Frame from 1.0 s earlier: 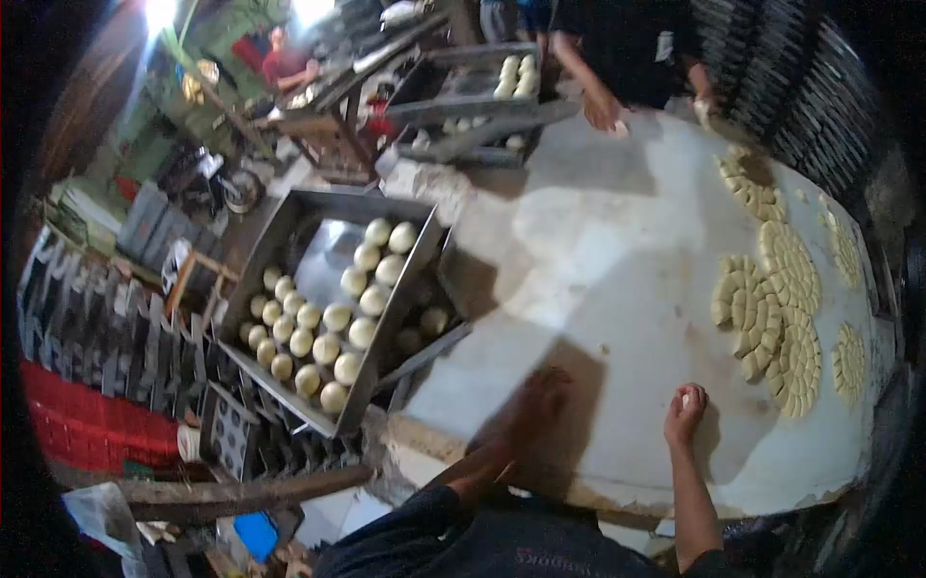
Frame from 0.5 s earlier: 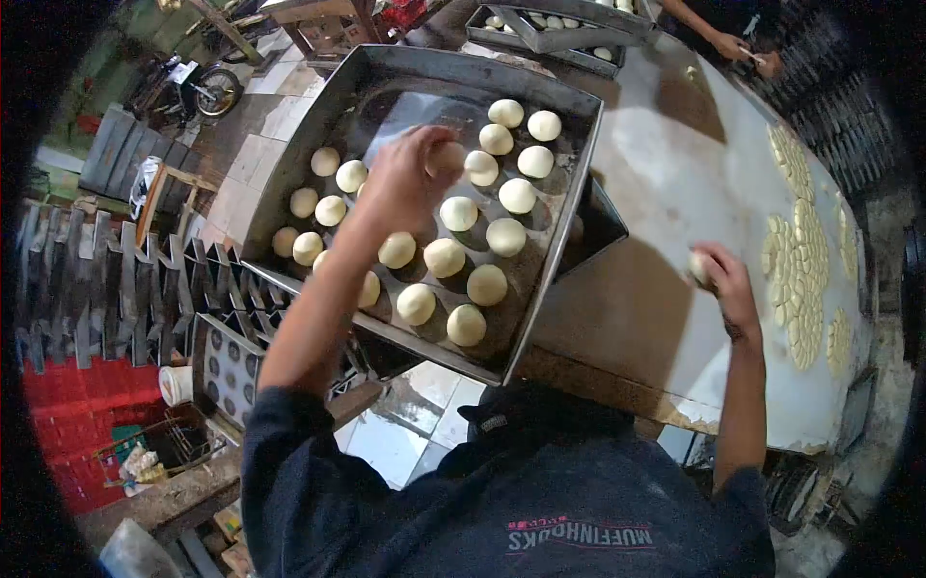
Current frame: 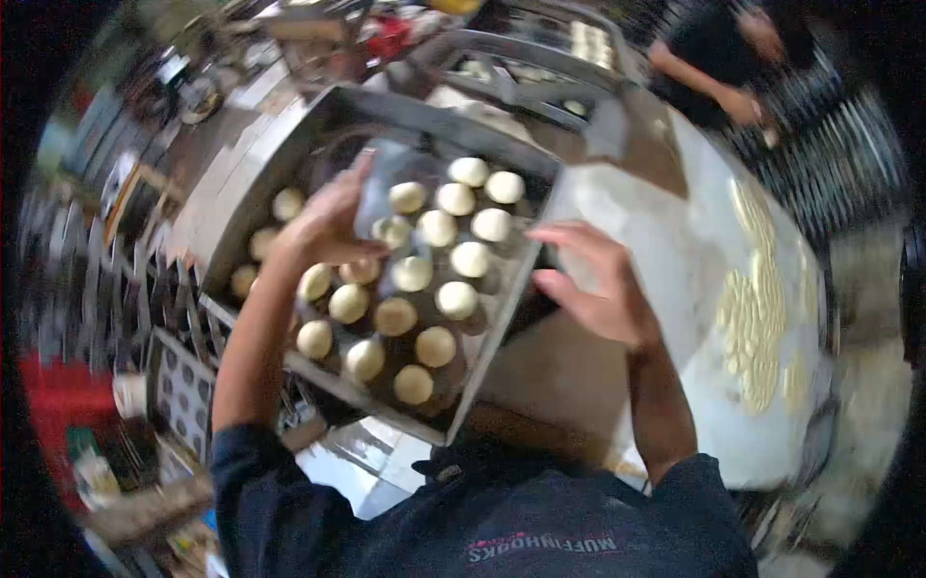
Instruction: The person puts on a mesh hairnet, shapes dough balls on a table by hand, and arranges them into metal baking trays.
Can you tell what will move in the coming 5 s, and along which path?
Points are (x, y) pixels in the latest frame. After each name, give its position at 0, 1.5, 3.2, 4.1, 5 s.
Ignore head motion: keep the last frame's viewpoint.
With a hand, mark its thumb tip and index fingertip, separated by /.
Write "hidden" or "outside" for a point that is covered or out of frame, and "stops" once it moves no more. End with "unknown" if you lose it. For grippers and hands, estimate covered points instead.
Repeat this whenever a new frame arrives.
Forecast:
pale dough piece: hidden hidden (745, 360) (757, 337) hidden
left hand: (381, 243)/(374, 149) (687, 377)/(684, 370) (622, 338)/(622, 328) (647, 341)/(648, 336) (724, 448)/(741, 426)
right hand: (551, 275)/(548, 241) (683, 404)/(686, 402) (741, 353)/(743, 352) (750, 332)/(755, 319) (727, 445)/(731, 437)

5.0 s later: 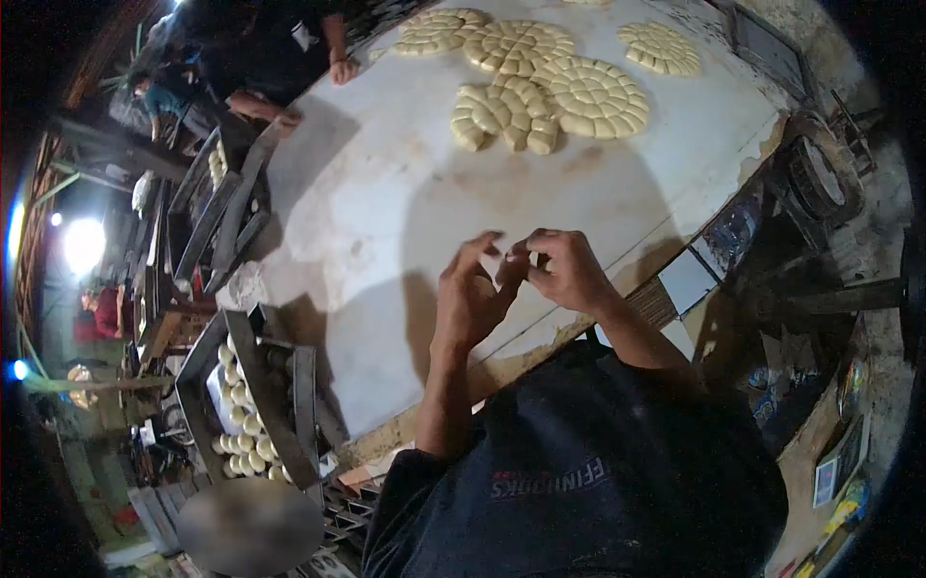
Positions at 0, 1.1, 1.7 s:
left hand: (513, 276)/(494, 237) (410, 421)/(400, 397) (436, 354)/(430, 340)
right hand: (520, 264)/(515, 250) (391, 419)/(411, 410) (464, 355)/(469, 348)

